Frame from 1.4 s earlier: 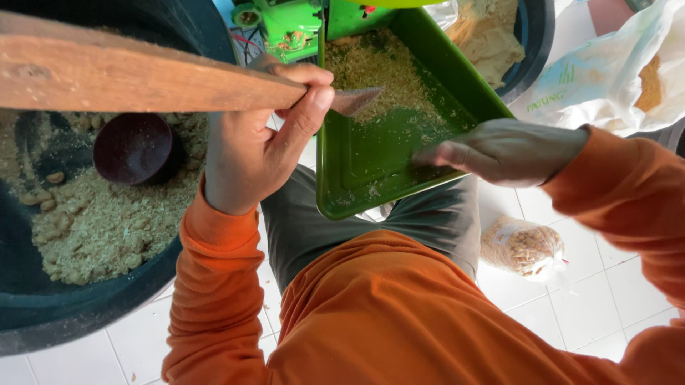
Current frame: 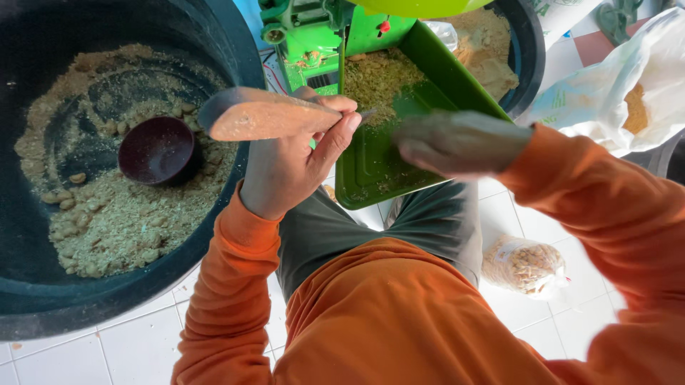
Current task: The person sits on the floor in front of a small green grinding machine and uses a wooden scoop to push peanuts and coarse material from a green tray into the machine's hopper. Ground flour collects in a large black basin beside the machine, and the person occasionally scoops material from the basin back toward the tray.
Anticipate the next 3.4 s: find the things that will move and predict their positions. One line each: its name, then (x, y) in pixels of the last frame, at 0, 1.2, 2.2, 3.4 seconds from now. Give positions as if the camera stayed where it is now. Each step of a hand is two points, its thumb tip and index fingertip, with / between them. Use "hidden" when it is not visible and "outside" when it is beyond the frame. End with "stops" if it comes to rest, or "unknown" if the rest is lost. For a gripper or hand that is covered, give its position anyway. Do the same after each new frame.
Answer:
wooden spatula: (294, 115) (296, 107) (482, 125) (439, 133)
left hand: (355, 120)/(350, 114) (357, 104)/(351, 101) (428, 121)/(430, 95) (389, 158)/(391, 138)
right hand: (407, 155)/(401, 151) (389, 64)/(388, 44) (517, 153)/(546, 149) (469, 173)/(485, 169)

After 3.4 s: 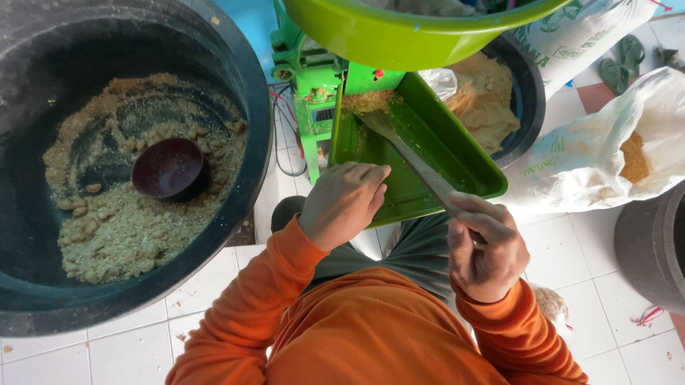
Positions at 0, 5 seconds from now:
maroon plastic bowl: (169, 169) (156, 189)
left hand: (381, 191)/(384, 172) (159, 173)/(171, 167)

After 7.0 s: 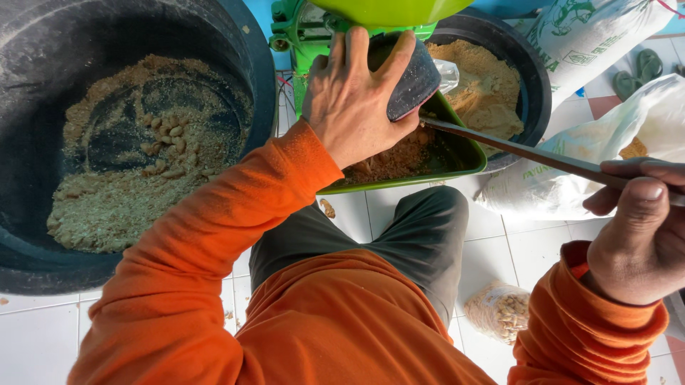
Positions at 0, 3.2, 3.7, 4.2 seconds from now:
wooden spatula: (541, 156) hidden hidden (465, 112)
maroon plastic bowl: (401, 77) (113, 145) stops
large black basin: (118, 128) (95, 159) (64, 150) (73, 130)
left hand: (407, 111)/(406, 31) (199, 212)/(173, 226) (224, 209)/(193, 221) (231, 200)/(207, 196)

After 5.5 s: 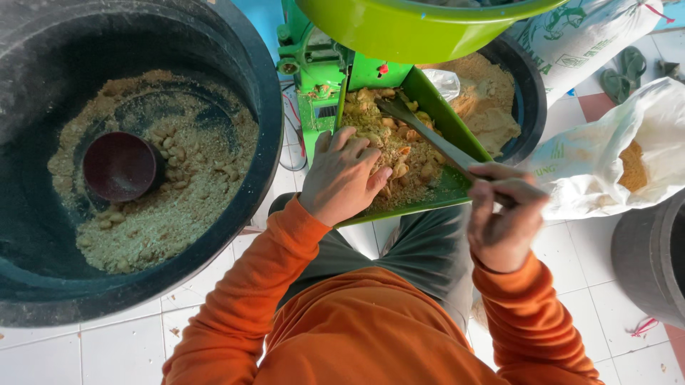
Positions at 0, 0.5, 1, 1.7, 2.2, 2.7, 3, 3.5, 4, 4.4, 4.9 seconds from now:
wooden spatula: (444, 147) (436, 137) (446, 153) (440, 162) (435, 162) (435, 160) (424, 156) (457, 143) (422, 144) (426, 146) (428, 145)
left hand: (388, 173)/(374, 158) (387, 171)/(373, 154) (390, 171)/(373, 155) (385, 171)/(370, 161) (382, 171)/(371, 157) (383, 171)/(369, 159) (384, 172)/(370, 159) (384, 173)/(369, 161) (380, 160)/(368, 153) (379, 142)/(363, 132) (370, 145)/(362, 142)
right hand: (475, 179)/(497, 181) (472, 178)/(492, 179) (475, 186)/(496, 187) (470, 197)/(492, 197) (463, 199)/(486, 200) (459, 193)/(479, 194) (449, 195)/(470, 195) (484, 185)/(507, 187) (443, 186)/(462, 185) stops

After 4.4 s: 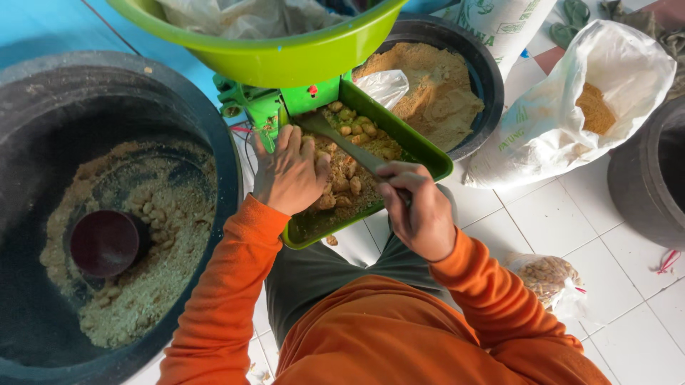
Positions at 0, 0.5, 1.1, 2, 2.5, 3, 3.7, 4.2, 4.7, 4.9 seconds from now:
wooden spatula: (355, 153) (356, 152) (401, 158) (395, 138) (362, 143) (429, 149) (394, 141) (356, 142) (394, 153) (357, 157)
left hand: (325, 158)/(309, 152) (319, 163)/(311, 162) (324, 144)/(324, 132) (319, 154)/(321, 148) (321, 152)/(320, 145) (330, 166)/(335, 152) (327, 178)/(331, 165) (325, 177)/(329, 166) (326, 180)/(329, 166) (327, 184)/(329, 168)
right hand: (386, 186)/(399, 181) (383, 186)/(394, 180) (422, 186)/(438, 182) (420, 152)/(437, 145) (387, 178)/(396, 171) (476, 156)/(495, 144) (427, 172)/(440, 165) (383, 177)/(383, 164) (445, 181)/(447, 170) (406, 192)/(410, 181)

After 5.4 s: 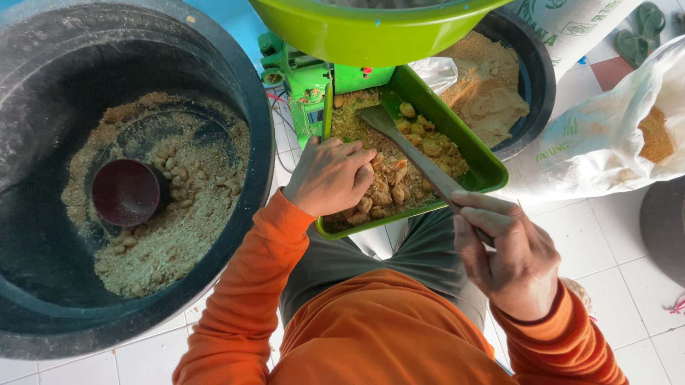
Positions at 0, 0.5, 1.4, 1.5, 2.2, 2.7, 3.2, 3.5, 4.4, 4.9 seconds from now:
wooden spatula: (421, 161) (389, 160) (421, 154) (425, 163) (427, 169) (390, 151) (437, 145) (470, 152) (444, 160) (441, 145)
left hand: (365, 170)/(370, 155) (364, 171)/(369, 158) (365, 167)/(369, 156) (364, 167)/(370, 155) (363, 171)/(357, 163) (363, 180)/(361, 166) (364, 180)/(363, 165) (369, 156)/(370, 142) (365, 156)/(362, 149) (365, 156)/(359, 155)
right hand: (451, 207)/(463, 203) (419, 214)/(432, 206) (452, 194)/(467, 190) (451, 198)/(465, 195) (467, 210)/(488, 207) (415, 195)/(425, 188) (472, 177)/(485, 169) (514, 183)/(536, 177) (471, 192)/(489, 194) (476, 183)/(498, 185)

